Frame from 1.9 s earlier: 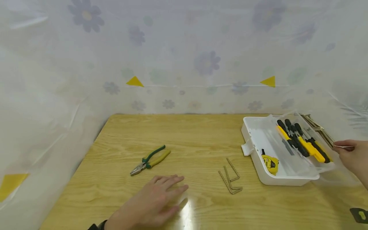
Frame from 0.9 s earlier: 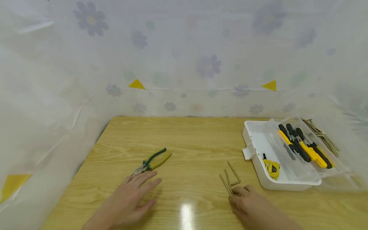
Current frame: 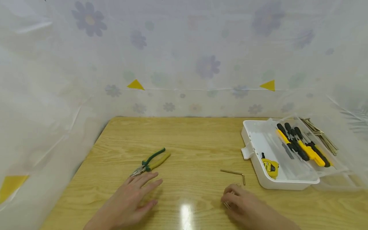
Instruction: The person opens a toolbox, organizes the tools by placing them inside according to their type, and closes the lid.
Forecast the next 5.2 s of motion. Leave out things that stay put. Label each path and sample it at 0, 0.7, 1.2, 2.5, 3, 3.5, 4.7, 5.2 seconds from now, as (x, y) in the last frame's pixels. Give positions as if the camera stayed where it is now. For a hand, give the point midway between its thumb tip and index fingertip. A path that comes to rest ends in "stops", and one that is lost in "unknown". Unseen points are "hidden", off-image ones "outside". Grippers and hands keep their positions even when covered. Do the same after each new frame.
brass hex key: hidden (228, 190) (233, 187) (320, 139) (327, 143) (325, 141) hidden hidden
brass hex key: hidden (227, 190) (231, 188) (232, 188) (232, 188) (232, 188) (231, 189) (233, 196)
left hand: (161, 191) (161, 192) (162, 191) (190, 207) (190, 207) (188, 205) (158, 180) (154, 179)
right hand: (226, 209) (242, 203) (246, 202) (330, 156) (343, 154) unknown

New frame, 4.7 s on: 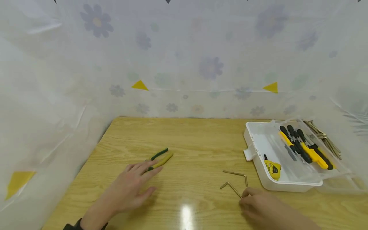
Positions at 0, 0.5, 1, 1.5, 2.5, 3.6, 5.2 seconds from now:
brass hex key: (233, 189) (235, 196) (233, 196) (230, 200) (250, 171) (338, 146) hidden
left hand: (161, 179) (157, 179) (158, 180) (157, 180) (170, 186) (187, 202) (185, 201)
right hand: (243, 212) (248, 203) (251, 206) (251, 213) (266, 187) (350, 157) unknown

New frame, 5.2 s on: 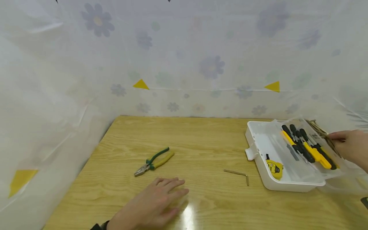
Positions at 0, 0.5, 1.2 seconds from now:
left hand: (185, 200) (185, 199) (177, 191)

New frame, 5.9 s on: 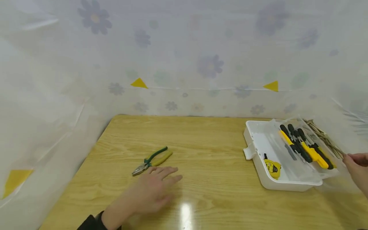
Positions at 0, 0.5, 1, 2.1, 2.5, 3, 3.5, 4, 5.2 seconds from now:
green and yellow pliers: (151, 163) (151, 163) (153, 162) (168, 176) (193, 198) (201, 195) (207, 180) (228, 165) (339, 138)
left hand: (180, 187) (159, 165) (151, 164) (161, 183) (181, 206) (193, 201) (197, 177) (173, 171) (151, 173)
right hand: (352, 155) (354, 156) (349, 156) (247, 184) (219, 210) (223, 205) (229, 194) (247, 181) (354, 155)

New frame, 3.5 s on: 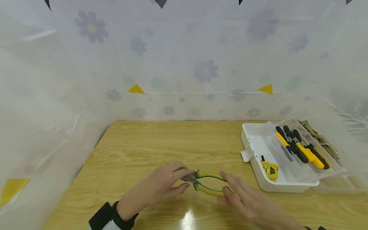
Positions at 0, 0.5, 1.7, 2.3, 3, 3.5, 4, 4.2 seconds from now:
green and yellow pliers: (204, 183) (224, 167) (332, 137) hidden hidden hidden hidden hidden
left hand: (194, 181) (170, 175) (148, 178) (148, 179) (149, 181) (149, 182) (154, 186) unknown
right hand: (227, 197) (244, 183) (348, 154) unknown

